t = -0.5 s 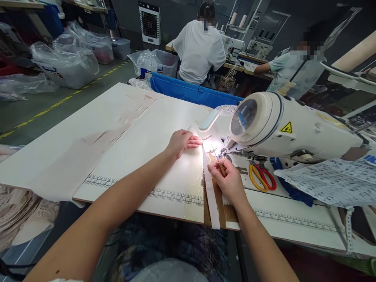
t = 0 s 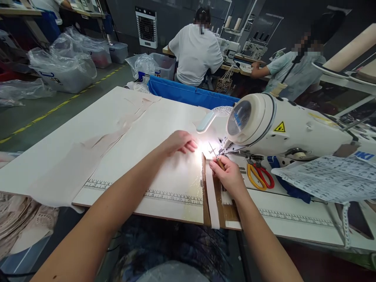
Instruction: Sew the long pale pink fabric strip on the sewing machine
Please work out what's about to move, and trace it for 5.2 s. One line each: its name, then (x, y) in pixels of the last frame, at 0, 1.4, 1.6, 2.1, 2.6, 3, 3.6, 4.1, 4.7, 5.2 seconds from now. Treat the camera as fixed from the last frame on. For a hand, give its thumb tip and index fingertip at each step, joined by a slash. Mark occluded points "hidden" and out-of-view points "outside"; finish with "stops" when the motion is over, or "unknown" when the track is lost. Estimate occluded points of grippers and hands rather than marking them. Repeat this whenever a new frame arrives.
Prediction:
narrow pale pink strip: (209, 177) (210, 166) (210, 167) (209, 166) (210, 166) (210, 169) (209, 167) (209, 169) (207, 182) (217, 213)
wooden-handled awl: (219, 162) (222, 162) (222, 163) (222, 165) (222, 166) (221, 166) (224, 162) (218, 166) (252, 257) (237, 234)
left hand: (197, 139)/(196, 142) (213, 156)/(205, 158) (211, 156)/(205, 158) (206, 148)/(206, 150) (204, 145)/(206, 145) (203, 145)/(207, 144) (205, 148)/(208, 146) (211, 149)/(210, 152) (197, 136)/(202, 142) (231, 274)/outside
right hand: (210, 162)/(213, 168) (212, 163)/(214, 166) (212, 165)/(213, 165) (212, 168)/(212, 167) (212, 167)/(214, 167) (213, 166)/(213, 169) (216, 161)/(214, 165) (210, 166)/(212, 170) (239, 256)/(239, 266) (225, 230)/(213, 221)

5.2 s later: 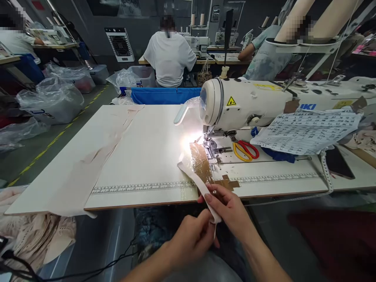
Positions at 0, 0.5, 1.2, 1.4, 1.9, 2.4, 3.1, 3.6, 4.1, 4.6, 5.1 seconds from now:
narrow pale pink strip: (201, 185) (215, 206) (221, 202) (220, 203) (214, 200) (223, 198) (223, 190) (219, 184) stops
wooden-handled awl: (216, 194) (230, 208) (231, 193) (229, 193) (226, 195) (236, 200) (222, 169) (215, 158) (216, 157) (229, 172) (220, 166)
left hand: (219, 226)/(217, 235) (206, 195)/(208, 193) (222, 202)/(217, 205) (220, 198)/(214, 203) (218, 198)/(211, 204) (222, 198)/(222, 206) (206, 179)/(210, 179) (205, 171)/(208, 168) (207, 168)/(207, 164) stops
right hand: (204, 192)/(199, 192) (218, 210)/(215, 214) (222, 191)/(217, 191) (221, 193)/(217, 193) (216, 197)/(216, 193) (227, 199)/(225, 199) (219, 170)/(224, 173) (213, 160)/(218, 163) (211, 157)/(212, 160) (225, 171)/(224, 171) (220, 165)/(217, 165)

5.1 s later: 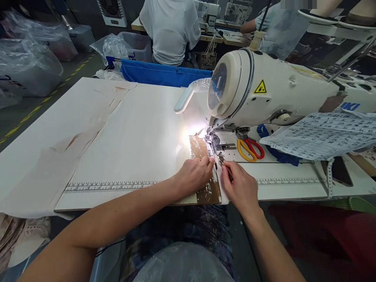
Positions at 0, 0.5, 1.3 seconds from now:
narrow pale pink strip: (222, 188) (222, 188) (223, 200)
wooden-handled awl: (226, 168) (228, 171) (217, 158)
right hand: (226, 167)/(222, 166) (224, 168)/(220, 164) (219, 161)/(215, 159)

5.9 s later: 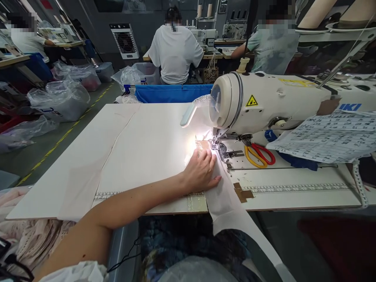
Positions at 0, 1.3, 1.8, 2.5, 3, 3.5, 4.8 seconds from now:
wooden-handled awl: hidden hidden hidden (266, 231) (249, 211) (244, 209) (251, 214)
long sheer pale pink fabric piece: (232, 211) (233, 204) (234, 196) (231, 186) (227, 176) (224, 176) (225, 181)
left hand: (221, 177)/(214, 156) (222, 173)/(217, 163) (221, 173)/(217, 162) (221, 171)/(216, 162) (216, 166)/(215, 160) (213, 161)/(212, 160) (216, 165)/(216, 159)

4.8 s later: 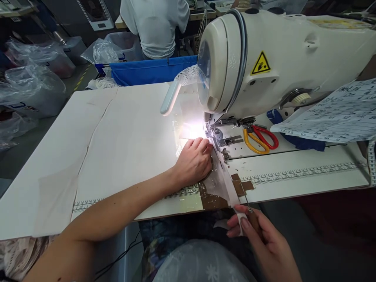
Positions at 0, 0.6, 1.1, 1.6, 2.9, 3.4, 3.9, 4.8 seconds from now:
wooden-handled awl: (251, 215) (259, 226) (259, 230) (231, 159) (237, 175) hidden hidden (249, 198)
long sheer pale pink fabric piece: (221, 176) (222, 174) (219, 177) (214, 153) (214, 158) (223, 170) (221, 167) (223, 165)
left hand: (210, 158)/(210, 150) (209, 158)/(209, 149) (205, 143)/(209, 145) (213, 139)/(208, 145) (212, 144)/(214, 147) (214, 153)/(215, 149) (210, 156)/(217, 147) (211, 148)/(212, 147)
right hand: (240, 214)/(233, 209) (249, 227)/(239, 214) (247, 235)/(226, 218) (235, 163)/(227, 156) (241, 178)/(232, 174) unknown

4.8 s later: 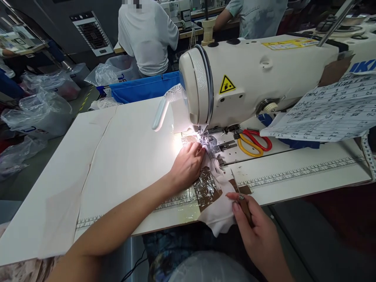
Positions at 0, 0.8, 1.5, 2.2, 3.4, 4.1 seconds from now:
wooden-handled awl: (243, 204) (234, 187) (230, 181) (216, 170) (219, 163) (218, 161)
long sheer pale pink fabric piece: (216, 172) (214, 167) (213, 172) (204, 176) (203, 167) (204, 166)
left hand: (203, 156)/(205, 154) (197, 155)/(206, 154) (201, 157)/(207, 156) (200, 156)/(201, 154) (199, 147)/(200, 150) (201, 146)/(200, 150)
right hand: (233, 204)/(226, 198) (226, 189)/(219, 185) (221, 181)/(215, 178) (212, 172)/(207, 167) (222, 168)/(217, 163) (223, 164)/(215, 159)

